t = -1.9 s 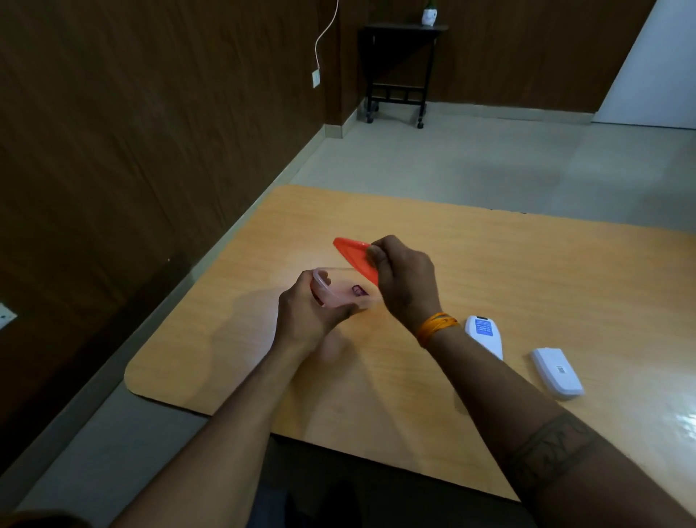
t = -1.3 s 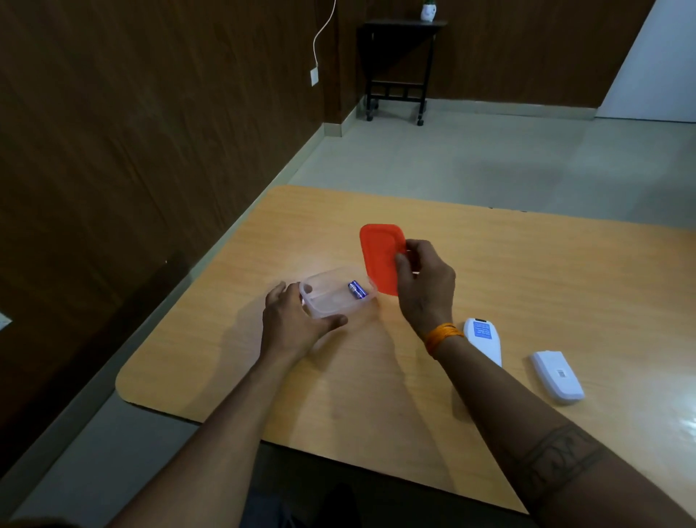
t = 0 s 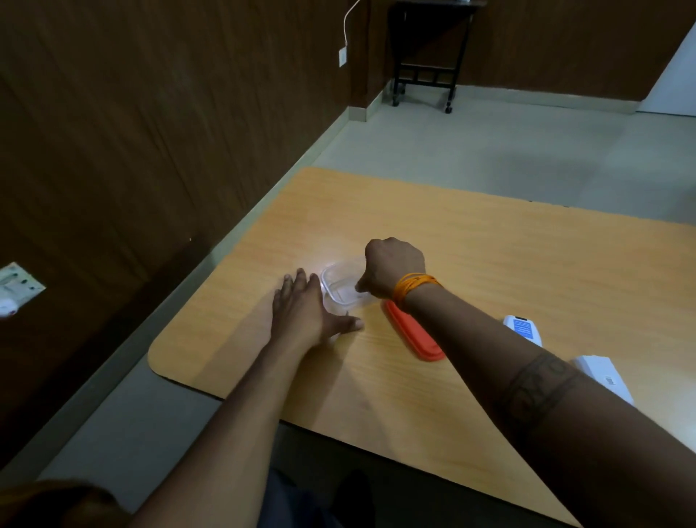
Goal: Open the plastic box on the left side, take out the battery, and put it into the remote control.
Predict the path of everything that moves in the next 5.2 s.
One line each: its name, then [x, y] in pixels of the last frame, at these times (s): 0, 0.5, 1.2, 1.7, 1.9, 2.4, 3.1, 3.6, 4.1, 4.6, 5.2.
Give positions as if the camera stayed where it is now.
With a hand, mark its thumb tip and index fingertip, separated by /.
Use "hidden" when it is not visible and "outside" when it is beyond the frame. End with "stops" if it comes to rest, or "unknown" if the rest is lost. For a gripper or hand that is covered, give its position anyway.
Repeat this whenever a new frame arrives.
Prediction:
blue battery: [364, 274] [362, 262] [524, 356] [554, 372] [546, 368] [527, 391] [526, 389] hidden hidden hidden [528, 386]
blue battery: [383, 277] [383, 277] [383, 277] [383, 277] [383, 277] [383, 277] [383, 277] [383, 277] hidden hidden [361, 272]
white and black remote control: [525, 334] [525, 334] [525, 334] [521, 365] [521, 365] [523, 364] [524, 357] stops
left hand: [365, 319]/[312, 270] [367, 319]/[318, 280] [519, 419]/[483, 350] [543, 419]/[516, 367] [546, 413]/[515, 380] [540, 410]/[515, 376] [521, 427]/[494, 372] [412, 398]/[394, 343] [353, 350]/[327, 307] [352, 348]/[327, 308] [360, 351]/[340, 318]
right hand: [368, 276]/[376, 266] [362, 267]/[370, 274] [535, 359]/[534, 360] [559, 380]/[547, 356] [553, 377]/[541, 357] [526, 375]/[531, 368] [532, 362]/[532, 370] [437, 301]/[437, 295] [381, 286]/[380, 285] [387, 277]/[383, 279] [362, 277]/[363, 271]

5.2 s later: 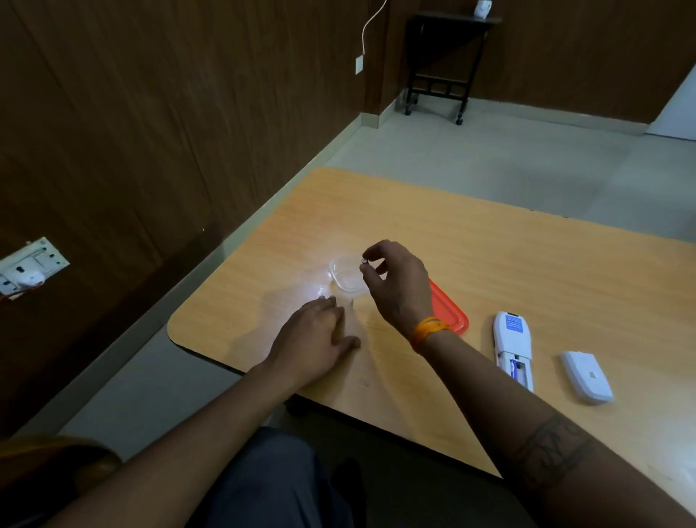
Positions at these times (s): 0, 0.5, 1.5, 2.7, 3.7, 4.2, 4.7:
blue battery: [367, 262] [502, 338] [524, 376] [523, 377] hidden hidden hidden
white and black remote control: [513, 351] [513, 351] [516, 356] [523, 362] stops
white battery cover: [587, 377] [587, 377] [587, 377] [585, 372] [522, 377] [514, 375] [512, 373]
left hand: [361, 334]/[344, 304] [462, 410]/[433, 380] [519, 399]/[506, 339] [516, 409]/[505, 331] [471, 364]/[501, 331] stops
right hand: [367, 266]/[369, 261] [498, 343]/[503, 327] [524, 385]/[525, 384] [580, 377]/[604, 366] [514, 378]/[533, 357] [505, 382]/[521, 368] [504, 376]/[520, 368]

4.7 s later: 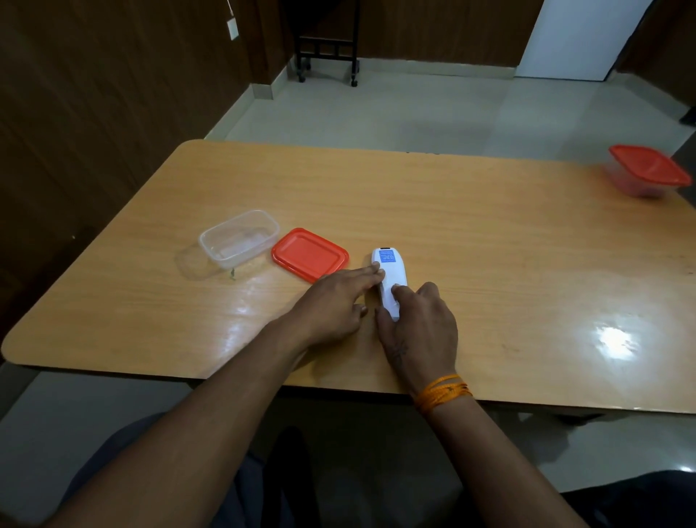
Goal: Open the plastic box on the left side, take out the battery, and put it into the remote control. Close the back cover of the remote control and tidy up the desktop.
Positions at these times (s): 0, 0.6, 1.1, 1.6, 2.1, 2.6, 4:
small red plastic lid: [310, 255] [310, 255] [310, 255] [310, 255] [306, 249] [270, 220] [257, 262]
clear plastic box: [239, 238] [239, 238] [239, 238] [239, 238] [239, 238] [239, 238] [248, 273]
white and black remote control: [390, 282] [412, 276] [432, 267] [423, 261] stops
left hand: [359, 307]/[381, 266] [370, 309]/[375, 267] [377, 308]/[378, 275] [338, 272]/[323, 249] [319, 275]/[299, 270] [220, 206]/[231, 214] [228, 221]/[228, 259]
right hand: [382, 304]/[396, 294] [412, 289]/[437, 280] [420, 284]/[452, 283] [382, 258]/[400, 253] [324, 255]/[342, 248] [303, 229]/[300, 222] [262, 223]/[257, 221]

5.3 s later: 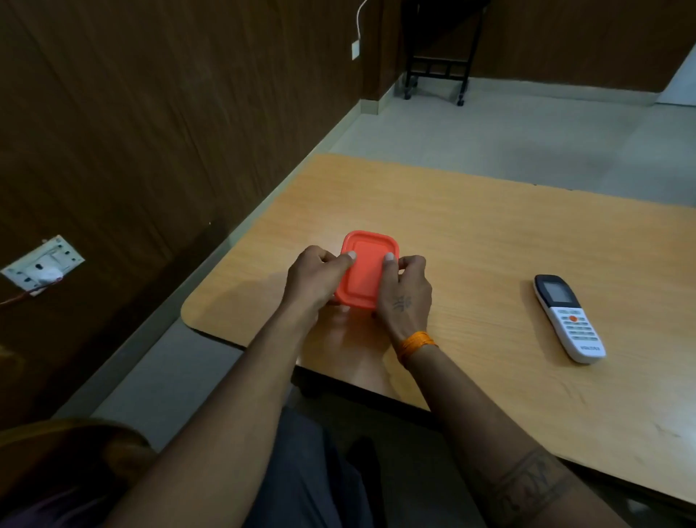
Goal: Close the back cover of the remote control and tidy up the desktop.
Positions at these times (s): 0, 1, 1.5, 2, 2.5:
small red plastic lid: [368, 269] [237, 281] [217, 275] stops
clear plastic box: [365, 281] [237, 293] [217, 290] stops
left hand: [351, 249]/[339, 266] [198, 276]/[195, 273] [274, 256]/[270, 249] [510, 296]/[508, 297] [560, 317]/[560, 311]
right hand: [396, 248]/[397, 263] [243, 285]/[247, 292] [339, 256]/[334, 266] [574, 304]/[557, 313] [595, 317]/[589, 314]

